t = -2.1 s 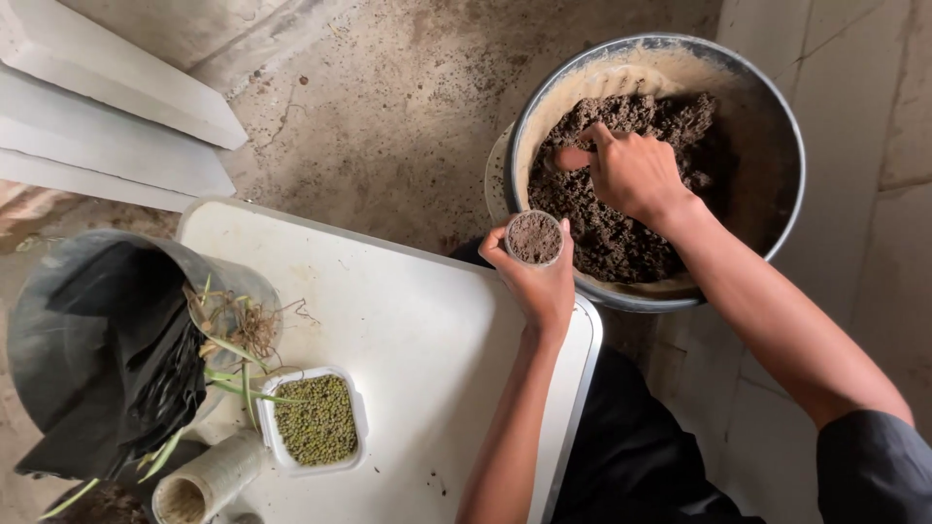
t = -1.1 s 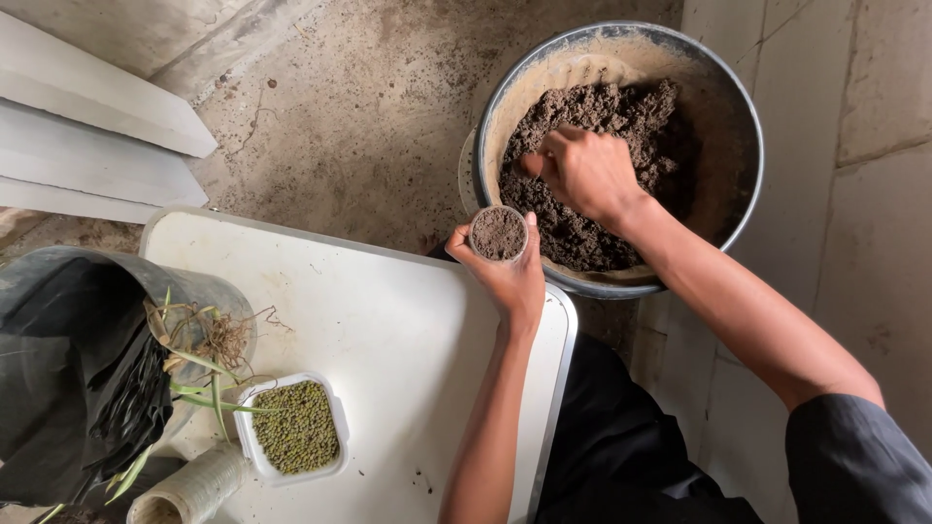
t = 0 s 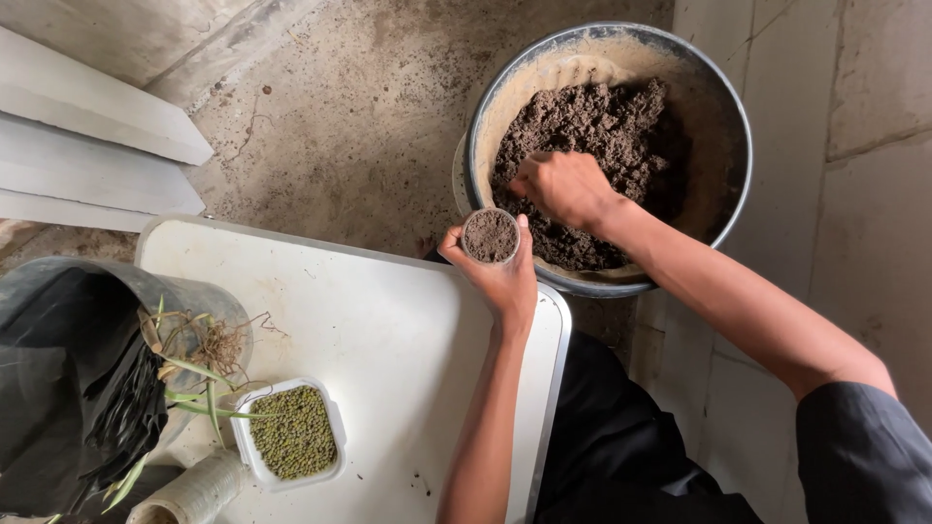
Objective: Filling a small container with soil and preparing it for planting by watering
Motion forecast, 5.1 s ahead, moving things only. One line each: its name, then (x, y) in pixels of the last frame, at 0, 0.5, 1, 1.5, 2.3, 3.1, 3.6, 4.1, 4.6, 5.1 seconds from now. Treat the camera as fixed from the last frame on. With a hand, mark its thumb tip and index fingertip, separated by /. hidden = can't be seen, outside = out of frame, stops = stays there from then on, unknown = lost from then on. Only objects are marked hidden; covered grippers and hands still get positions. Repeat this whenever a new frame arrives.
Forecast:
small clear plastic cup of soil: (489, 236) (489, 236) (490, 235) (490, 236) (490, 237) (489, 236) (490, 237) (500, 232) (515, 228) (520, 229)
small pinkish-brown spoon: (520, 185) (529, 211) (523, 177) (536, 150) (531, 163) (531, 119) (528, 161) (543, 155) (559, 180) (544, 205)
left hand: (525, 222)/(469, 228) (524, 222)/(468, 228) (527, 220)/(471, 226) (524, 222)/(470, 228) (525, 222)/(470, 228) (527, 221)/(470, 228) (527, 222)/(470, 226) (533, 222)/(478, 225) (550, 223)/(491, 215) (554, 224)/(493, 212)
right hand: (535, 184)/(530, 193) (548, 198)/(548, 208) (534, 167)/(529, 176) (556, 145)/(554, 151) (548, 155)/(548, 166) (555, 123)/(546, 125) (533, 155)/(547, 169) (557, 158)/(555, 155) (576, 185)/(570, 174) (577, 212)/(572, 219)

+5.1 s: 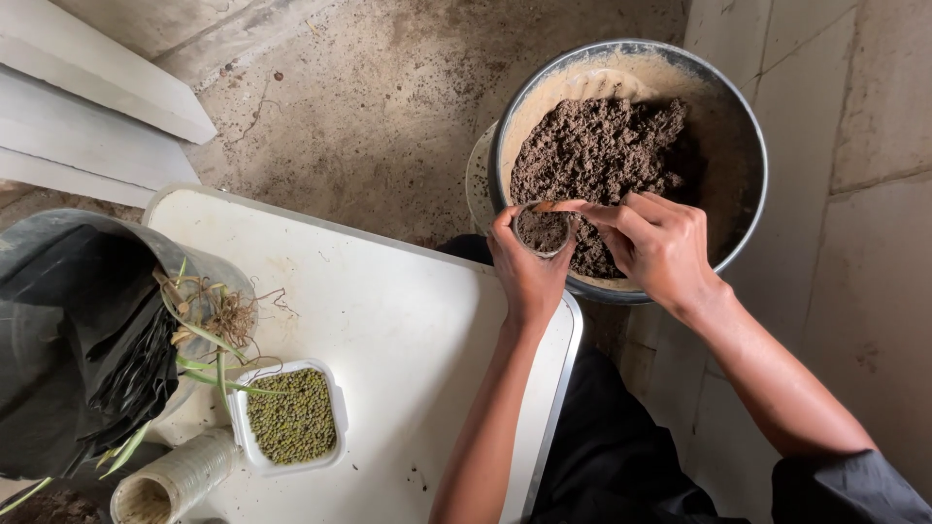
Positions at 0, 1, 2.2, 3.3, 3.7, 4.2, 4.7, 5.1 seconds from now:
small clear plastic cup of soil: (542, 229) (554, 225) (564, 224) (567, 228) (564, 223) stops
small pinkish-brown spoon: (571, 205) (579, 226) (599, 227) (605, 224) (598, 226) (607, 214) (600, 212) (581, 215)
left hand: (576, 226)/(516, 209) (581, 239)/(542, 195) (578, 243)/(555, 197) (585, 242)/(561, 197) (584, 237)/(553, 194) (583, 235)/(555, 192) (584, 240)/(557, 193) (582, 238)/(550, 198)
right hand: (603, 214)/(598, 221) (606, 239)/(591, 230) (621, 249)/(604, 243) (625, 237)/(611, 239) (620, 245)/(607, 241) (628, 238)/(615, 230) (625, 244)/(611, 238) (610, 248)/(594, 244)

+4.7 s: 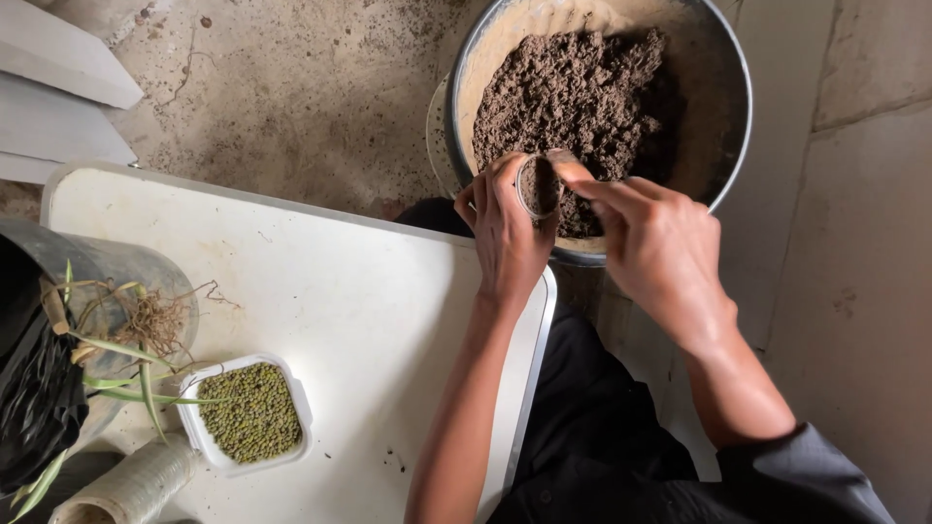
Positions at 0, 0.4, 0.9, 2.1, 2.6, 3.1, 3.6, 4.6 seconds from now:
small pinkish-brown spoon: (572, 172) (551, 177) (544, 189) (564, 171) (554, 169) (543, 186) (542, 185) (556, 183)
right hand: (601, 207)/(585, 201) (585, 214)/(567, 210) (563, 216)/(547, 212) (596, 204)/(575, 192) (585, 192)/(563, 186) (567, 216)/(546, 204) (565, 218)/(538, 204) (588, 218)/(564, 206)

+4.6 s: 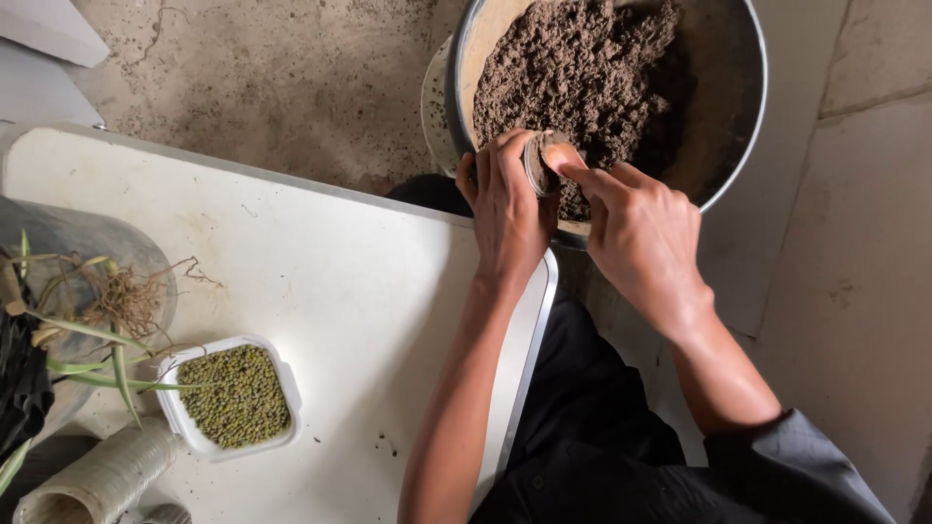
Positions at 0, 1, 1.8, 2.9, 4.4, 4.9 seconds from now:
small clear plastic cup of soil: (540, 164) (536, 164) (534, 163) (526, 161) (484, 162) (518, 160)
small pinkish-brown spoon: (565, 160) (581, 168) (573, 172) (551, 168) (528, 115) (564, 105)
left hand: (543, 184)/(529, 131) (553, 179)/(524, 130) (554, 184)/(522, 131) (551, 183)/(511, 133) (523, 154)/(460, 135) (556, 163)/(495, 135)
right hand: (597, 199)/(572, 185) (608, 200)/(589, 187) (615, 215)/(602, 213) (575, 210)/(562, 208) (554, 104)/(543, 108) (614, 102)/(582, 99)

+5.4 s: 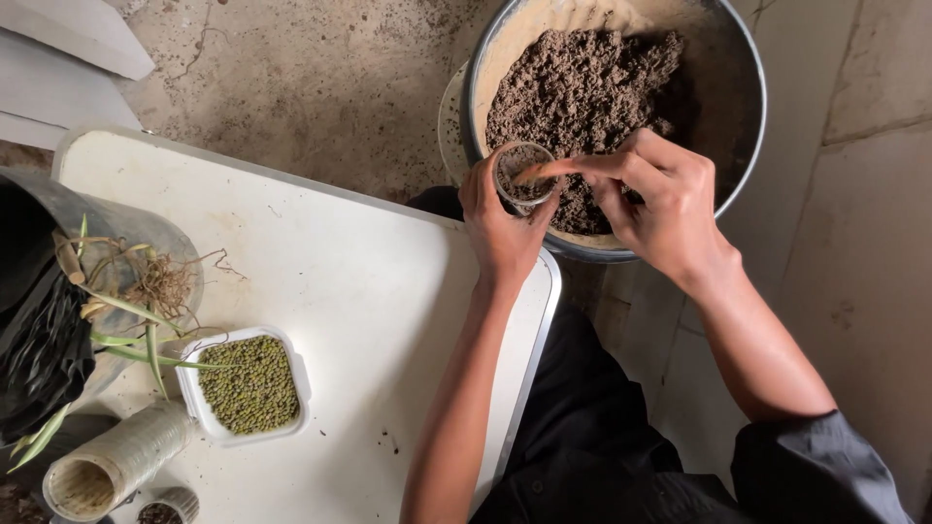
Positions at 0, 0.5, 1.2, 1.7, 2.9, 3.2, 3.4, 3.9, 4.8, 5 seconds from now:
small clear plastic cup of soil: (524, 173) (526, 177) (525, 177) (520, 175) (522, 175) (522, 174) (520, 175) (524, 176) (497, 174) (500, 175)
small pinkish-brown spoon: (555, 169) (561, 144) (557, 151) (553, 155) (555, 159) (554, 154) (541, 174) (603, 107) (538, 166) (550, 148)
left hand: (563, 182)/(507, 145) (567, 184)/(511, 144) (567, 183)/(507, 144) (558, 179)/(501, 144) (562, 182)/(504, 145) (564, 182)/(503, 142) (559, 185)/(501, 144) (557, 177)/(510, 147) (542, 173)/(480, 150) (543, 175)/(483, 150)
right hand: (598, 166)/(586, 171) (609, 142)/(595, 147) (596, 151)/(588, 162) (591, 157)/(579, 164) (593, 162)/(591, 171) (603, 154)/(592, 167) (590, 172)/(575, 185) (640, 114)/(628, 112) (540, 157)/(553, 164) (567, 141)/(561, 141)

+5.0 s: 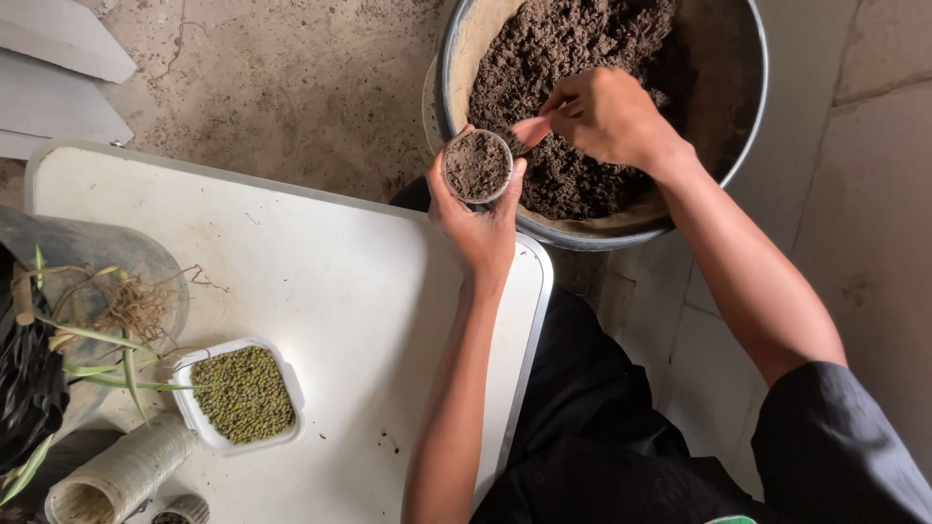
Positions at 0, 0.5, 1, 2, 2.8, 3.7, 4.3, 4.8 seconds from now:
small clear plastic cup of soil: (478, 166) (510, 165) (508, 166) (508, 166) (507, 167) (505, 168) (504, 170) (468, 171)
small pinkish-brown spoon: (534, 130) (537, 131) (534, 136) (528, 139) (555, 145) (556, 152) (526, 143) (529, 136)
left hand: (523, 163)/(458, 141) (549, 171)/(483, 138) (546, 173)/(485, 138) (545, 172)/(481, 136) (546, 173)/(486, 135) (544, 175)/(485, 138) (543, 172)/(485, 133) (517, 168)/(438, 140)
right hand: (552, 121)/(545, 121) (584, 123)/(541, 124) (603, 120)/(553, 128) (602, 127)/(554, 137) (613, 134)/(597, 143) (616, 143)/(576, 151) (575, 135)/(538, 138) (550, 125)/(543, 129)

